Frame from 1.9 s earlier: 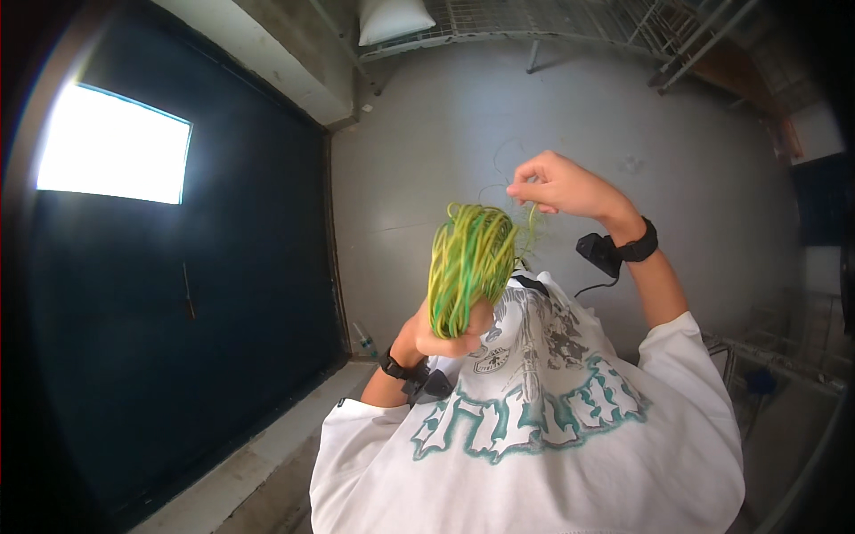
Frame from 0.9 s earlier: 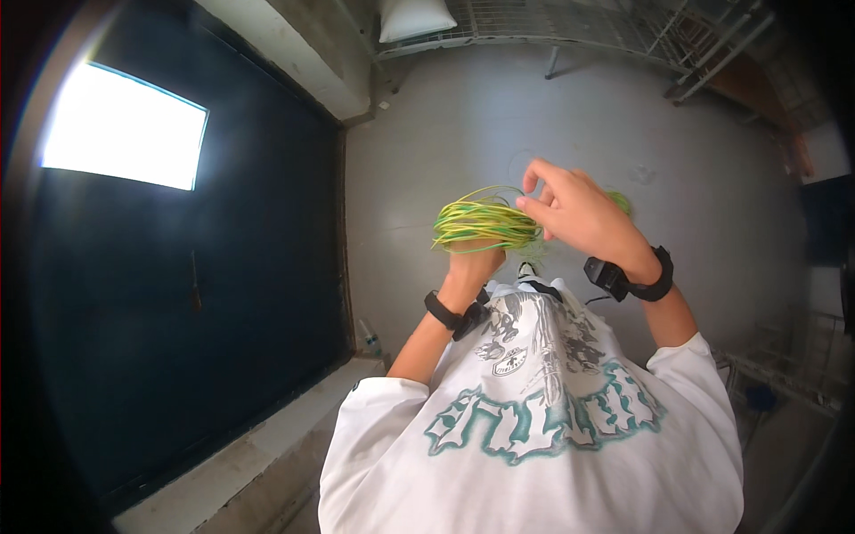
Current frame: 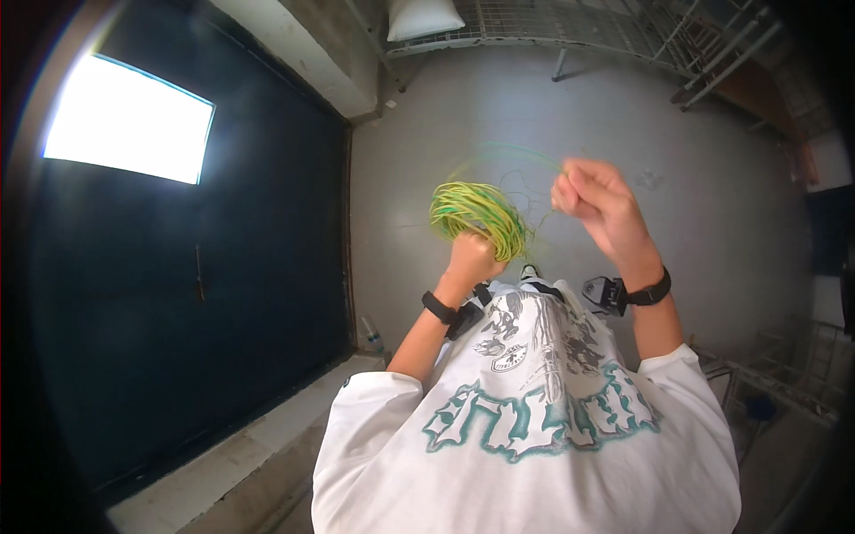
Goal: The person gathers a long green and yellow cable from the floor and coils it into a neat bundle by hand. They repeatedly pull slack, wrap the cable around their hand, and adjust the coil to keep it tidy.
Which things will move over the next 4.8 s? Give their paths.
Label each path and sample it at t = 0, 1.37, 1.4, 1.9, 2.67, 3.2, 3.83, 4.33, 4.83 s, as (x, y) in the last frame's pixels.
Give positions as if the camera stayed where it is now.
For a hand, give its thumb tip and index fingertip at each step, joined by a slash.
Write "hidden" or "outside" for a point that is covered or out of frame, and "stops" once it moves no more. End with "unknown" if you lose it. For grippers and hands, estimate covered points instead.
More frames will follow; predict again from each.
green and yellow cable coil: (478, 220) (461, 205) (455, 202) (524, 260) (559, 306) (513, 254) (541, 282) (534, 264) (464, 206)
left hand: (505, 241)/(500, 236) (412, 177)/(426, 199) (406, 182)/(417, 206) (526, 309)/(526, 295) (530, 359)/(528, 347) (522, 306)/(511, 297) (528, 318)/(528, 309) (526, 305)/(520, 301) (511, 232)/(497, 236)
right hand: (566, 175)/(571, 212) (511, 296)/(528, 304) (513, 287)/(529, 295) (562, 200)/(581, 203) (557, 173)/(582, 176) (563, 194)/(586, 193) (563, 155)/(588, 159) (558, 176)/(580, 179) (541, 214)/(556, 242)

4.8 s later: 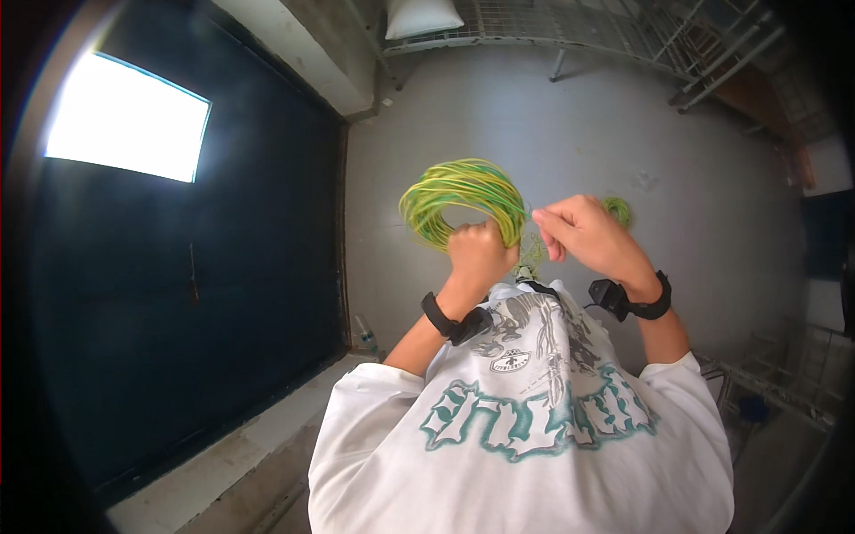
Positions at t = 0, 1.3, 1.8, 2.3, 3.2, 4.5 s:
green and yellow cable coil: (462, 207) (479, 233) (530, 278) (496, 217) (474, 227) (401, 312)
left hand: (508, 233)/(494, 237) (448, 310)/(442, 314) (523, 340)/(527, 320) (532, 259)/(529, 246) (467, 204)/(478, 204) (425, 446)/(431, 426)
right hand: (539, 216)/(554, 244) (529, 242)/(544, 245) (580, 179)/(594, 184) (551, 207)/(576, 224) (527, 246)/(533, 261) (541, 197)/(539, 199)

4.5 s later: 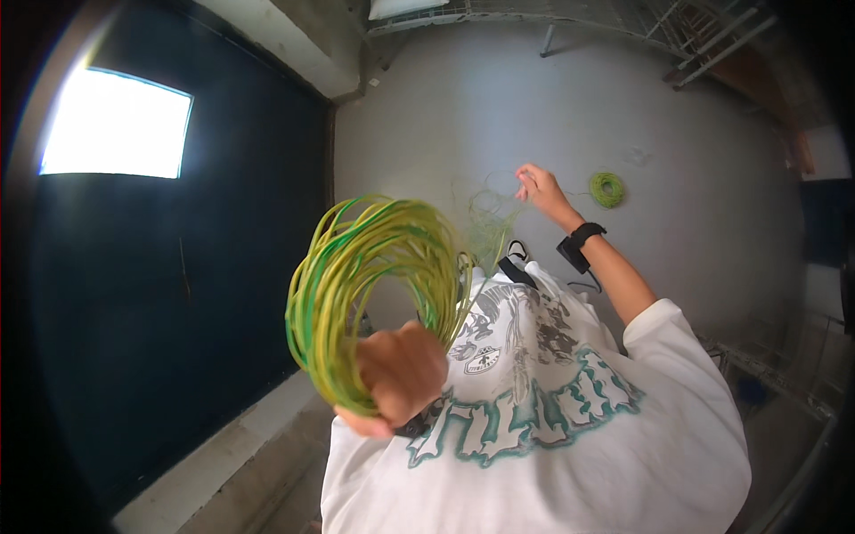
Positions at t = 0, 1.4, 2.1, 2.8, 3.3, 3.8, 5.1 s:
green and yellow cable coil: (378, 300) (526, 273) (432, 213) (381, 230) (484, 268) (479, 228) (448, 230)
left hand: (386, 435)/(396, 415) (509, 336)/(507, 322) (480, 246)/(477, 240) (411, 331)/(415, 335) (504, 348)/(485, 344) (508, 278)/(518, 261) (497, 248)/(496, 235)
right hand: (522, 177)/(521, 179) outside (637, 98)/(635, 92) (482, 259)/(481, 263) (531, 191)/(544, 180) (499, 181)/(509, 176) (471, 269)/(489, 244)

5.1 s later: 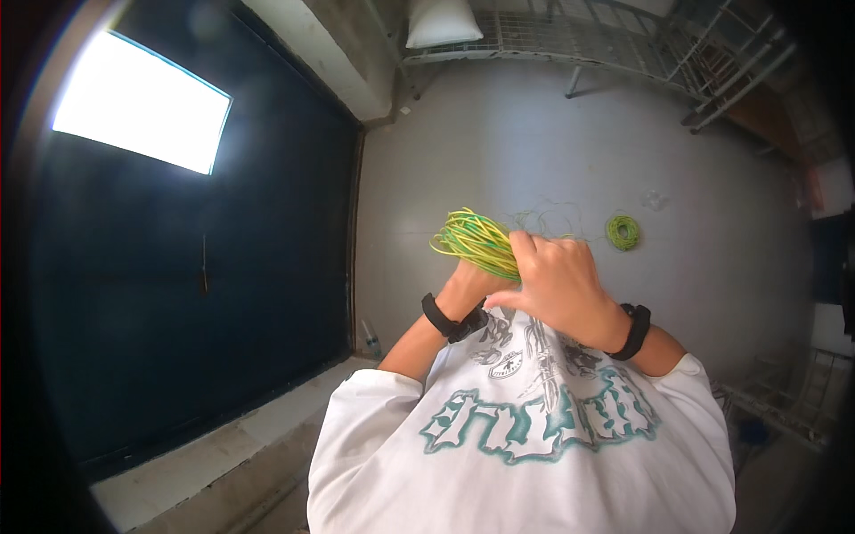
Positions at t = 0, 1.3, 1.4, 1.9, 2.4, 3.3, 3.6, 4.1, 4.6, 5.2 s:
green and yellow cable coil: (481, 244) (475, 217) (469, 216) (466, 237) (521, 251) (420, 217) (409, 224) (484, 218) (468, 211) (530, 260)
left hand: (526, 268)/(526, 255) (489, 192)/(504, 205) (468, 187)/(485, 200) (423, 270)/(425, 282) (523, 304)/(513, 294) (477, 217)/(473, 214) (481, 207)/(476, 226) (490, 201)/(495, 203) (422, 202)/(436, 212) (524, 321)/(525, 302)
right hand: (504, 283)/(524, 257) (509, 232)/(518, 222) (508, 240)/(523, 230) (534, 242)/(541, 251) (533, 185)/(553, 192) (576, 217)/(581, 241) (581, 213)/(587, 244) (543, 222)/(551, 251) (528, 270)/(540, 293) (544, 187)/(571, 206)

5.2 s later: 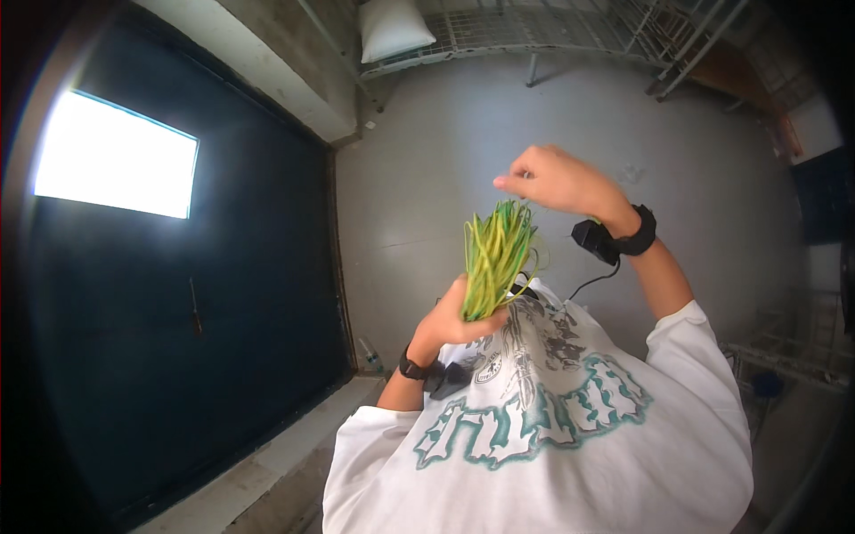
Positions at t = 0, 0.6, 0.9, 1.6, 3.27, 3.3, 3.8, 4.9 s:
green and yellow cable coil: (498, 258) (426, 224) (383, 260) (467, 230) (507, 233) (501, 231) (476, 211) (491, 195)
left hand: (502, 319)/(500, 300) (472, 232)/(456, 208) (433, 209)/(423, 218) (492, 230)/(494, 210) (515, 235)/(533, 216) (511, 232)/(526, 213) (482, 216)/(491, 196) (498, 225)/(505, 210)
right hand: (501, 182)/(533, 195) (497, 236)/(509, 213) (496, 266)/(493, 249) (478, 304)/(485, 298) (549, 168)/(579, 188) (553, 177)/(582, 197) (559, 212)/(571, 227) (518, 216)/(525, 206)

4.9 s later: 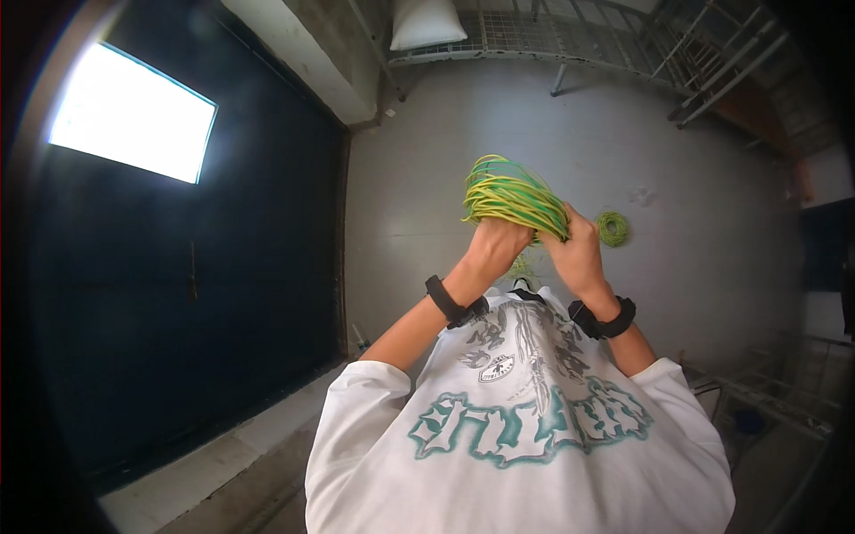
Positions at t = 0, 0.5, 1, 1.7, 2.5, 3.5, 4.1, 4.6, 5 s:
green and yellow cable coil: (516, 200) (507, 204) (478, 211) (527, 289) (468, 235) (471, 217) (441, 263) (383, 226) (388, 224)
left hand: (517, 230)/(526, 216) (517, 194)/(526, 178) (462, 197)/(466, 219) (507, 351)/(502, 337) (505, 267)/(499, 261) (432, 207)/(447, 223) (412, 344)/(410, 343) (337, 301)/(353, 317) (343, 297)/(357, 311)
right hand: (541, 226)/(549, 217) (533, 231)/(538, 216) (519, 251)/(531, 219) (550, 200)/(556, 196) (538, 233)/(545, 244) (499, 297)/(513, 305) (554, 239)/(563, 229) (530, 246)/(520, 237) (525, 248)/(522, 249)

